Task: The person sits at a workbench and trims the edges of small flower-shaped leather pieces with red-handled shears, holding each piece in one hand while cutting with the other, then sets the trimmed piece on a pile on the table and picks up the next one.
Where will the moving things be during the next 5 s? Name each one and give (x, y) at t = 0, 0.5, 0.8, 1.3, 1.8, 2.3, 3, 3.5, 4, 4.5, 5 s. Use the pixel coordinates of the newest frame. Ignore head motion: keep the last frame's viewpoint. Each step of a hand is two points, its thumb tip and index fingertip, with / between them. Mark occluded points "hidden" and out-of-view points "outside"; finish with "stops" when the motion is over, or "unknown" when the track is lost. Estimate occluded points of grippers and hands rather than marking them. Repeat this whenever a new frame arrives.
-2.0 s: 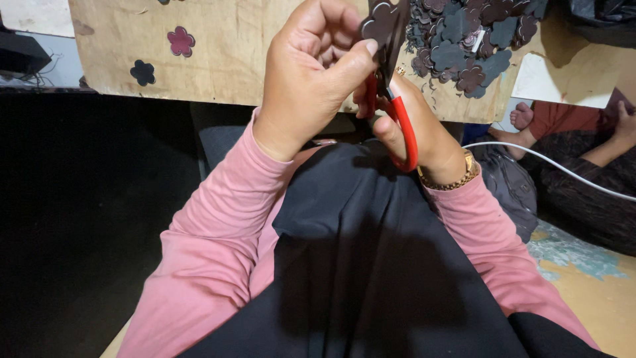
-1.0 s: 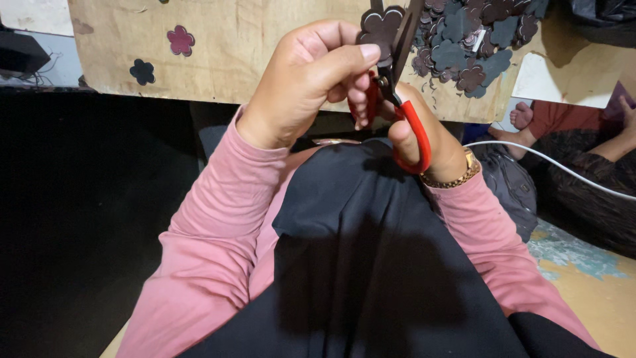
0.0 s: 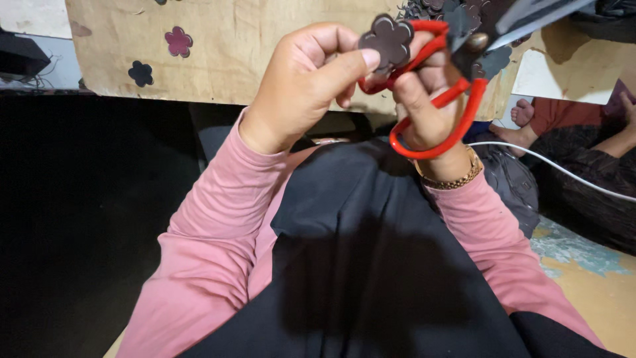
red-handled shears: (469, 50) (499, 44) (499, 44) (492, 44) (484, 52) (483, 39) (476, 42) (375, 82) (380, 78) stops
dark brown leather flower piece: (387, 41) (395, 49) (395, 53) (393, 44) (394, 55) (397, 54) (381, 36) (362, 16) (371, 26) stops
left hand: (367, 56)/(368, 63) (374, 59)/(384, 72) (373, 61)/(383, 77) (375, 58)/(374, 57) (374, 61)/(376, 69) (377, 58)/(378, 64) (368, 52)/(366, 41) (351, 39)/(347, 33) (361, 45)/(354, 39) (364, 47)/(354, 43) (362, 46)/(353, 33)
right hand: (404, 83)/(402, 58) (413, 68)/(428, 56) (413, 72)/(428, 60) (398, 78)/(424, 53) (395, 85)/(419, 70) (410, 75)/(422, 62) (398, 76)/(410, 56) (358, 135)/(344, 78) (354, 136)/(349, 79) (369, 126)/(353, 82) (381, 126)/(350, 91)

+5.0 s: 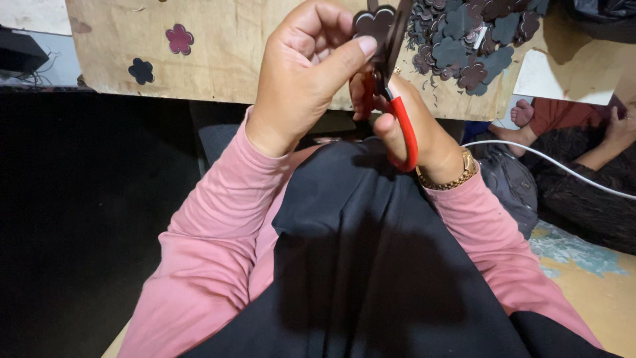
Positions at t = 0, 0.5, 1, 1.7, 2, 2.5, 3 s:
red-handled shears: (384, 80) (435, 53) (474, 39) (504, 31) (524, 22) (429, 51) (379, 77)
dark brown leather flower piece: (377, 29) (373, 36) (382, 51) (395, 51) (373, 41) (361, 30) (358, 29)
left hand: (366, 45)/(357, 33) (366, 50)/(357, 38) (379, 65)/(375, 58) (390, 62)/(392, 57) (372, 49)/(375, 42) (353, 41)/(357, 29) (351, 39)/(345, 15)
right hand: (385, 126)/(353, 90) (413, 85)/(381, 70) (388, 71)/(413, 54) (419, 64)/(439, 45) (453, 46)/(463, 35) (375, 88)/(387, 70) (353, 130)/(346, 77)

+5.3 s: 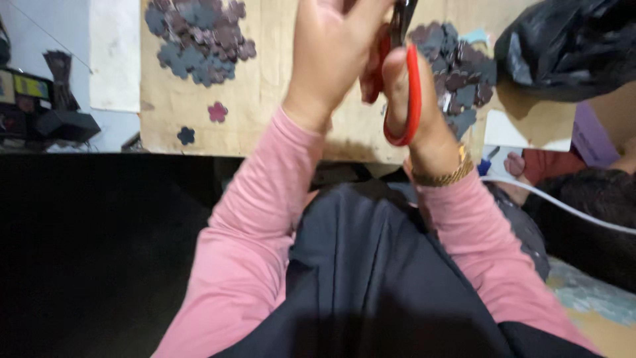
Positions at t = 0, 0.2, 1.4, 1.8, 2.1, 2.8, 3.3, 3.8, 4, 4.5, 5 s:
red-handled shears: (399, 30) (397, 50) (382, 88) (382, 89) (372, 95) (376, 93) (376, 92) (371, 79) (372, 79) (372, 83) (374, 84)
dark brown leather flower piece: hidden outside (385, 35) (384, 33) (360, 19) (371, 36) (371, 37) (366, 27) (367, 28) (371, 26) (374, 32)
left hand: outside/(376, 7) (395, 1)/(395, 8) (377, 48)/(377, 51) (371, 50)/(371, 54) (346, 37)/(351, 36) (357, 49)/(355, 52) (357, 49)/(355, 54) (353, 34)/(354, 44) (353, 36)/(354, 45) (359, 39)/(358, 46) (361, 43)/(356, 44)
right hand: (400, 65)/(369, 69) (394, 85)/(363, 84) (381, 114)/(355, 113) (385, 122)/(351, 110) (379, 127)/(348, 118) (380, 125)/(354, 110) (384, 126)/(355, 119) (380, 98)/(353, 108) (381, 100)/(354, 110) (379, 104)/(355, 112) (379, 109)/(354, 113)

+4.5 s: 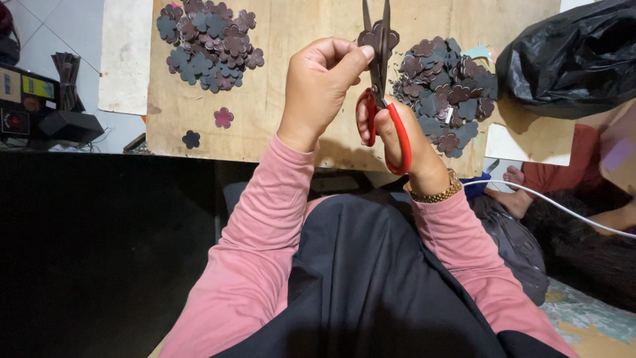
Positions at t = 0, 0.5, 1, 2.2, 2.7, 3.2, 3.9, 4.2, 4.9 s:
dark brown leather flower piece: (379, 40) (381, 46) (367, 38) (374, 45) (375, 53) (381, 56) (378, 48) (372, 44) (366, 33)
left hand: (367, 52)/(365, 59) (368, 56)/(364, 57) (358, 50)/(354, 39) (361, 55)/(358, 51) (361, 60)/(359, 56) (366, 64)/(364, 57) (364, 60)/(361, 56) (359, 56)/(353, 50) (353, 48)/(349, 43)
right hand: (385, 115)/(361, 122) (386, 120)/(360, 123) (377, 129)/(354, 114) (385, 136)/(352, 122) (387, 138)/(359, 129) (380, 142)/(354, 118) (380, 143)/(351, 107) (379, 133)/(354, 117) (370, 133)/(356, 111)

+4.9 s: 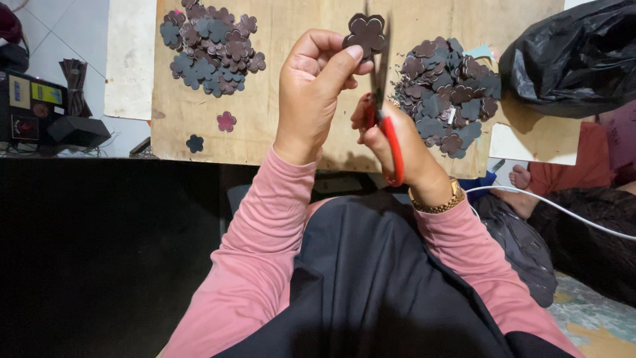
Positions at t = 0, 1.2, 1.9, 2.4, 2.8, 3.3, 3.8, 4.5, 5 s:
red-handled shears: (379, 104) (387, 103) (388, 102) (388, 97) (392, 95) (451, 61) (447, 57) (371, 108) (373, 105)
dark brown leather flower piece: (365, 35) (384, 60) (386, 59) (371, 46) (371, 47) (395, 69) (389, 74) (363, 50) (374, 59)
left hand: (352, 50)/(348, 45) (372, 74)/(365, 72) (376, 74)/(365, 72) (360, 61)/(353, 55) (359, 59)/(355, 52) (383, 87)/(376, 69) (370, 84)/(370, 68) (349, 61)/(348, 55) (359, 71)/(359, 64)
right hand: (370, 135)/(357, 113) (384, 134)/(359, 107) (388, 133)/(361, 105) (397, 128)/(359, 121) (384, 123)/(364, 108) (405, 76)/(397, 71) (402, 80)/(395, 87) (353, 134)/(351, 124) (355, 133)/(354, 125)

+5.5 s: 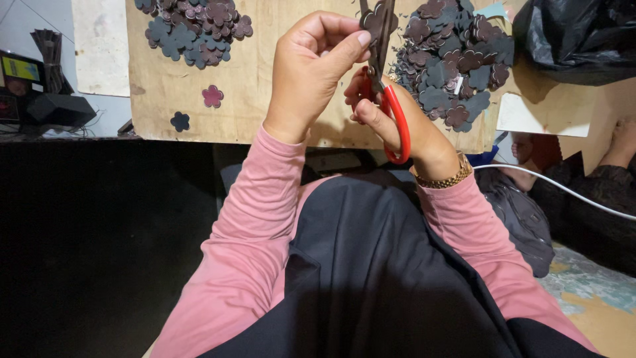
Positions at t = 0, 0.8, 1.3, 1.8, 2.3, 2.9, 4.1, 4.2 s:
red-handled shears: (376, 76) (378, 78) (377, 76) (407, 57) (414, 33) (421, 43) (377, 71) (379, 70)
dark brown leather flower piece: (379, 23) (381, 24) (380, 26) (370, 14) (375, 37) (376, 40) (370, 14) (372, 17)
right hand: (358, 108)/(349, 93) (373, 104)/(357, 108) (377, 104)/(355, 107) (375, 71)/(370, 86) (375, 57)/(379, 38) (378, 66)/(366, 59) (350, 103)/(353, 82) (351, 101)/(353, 80)

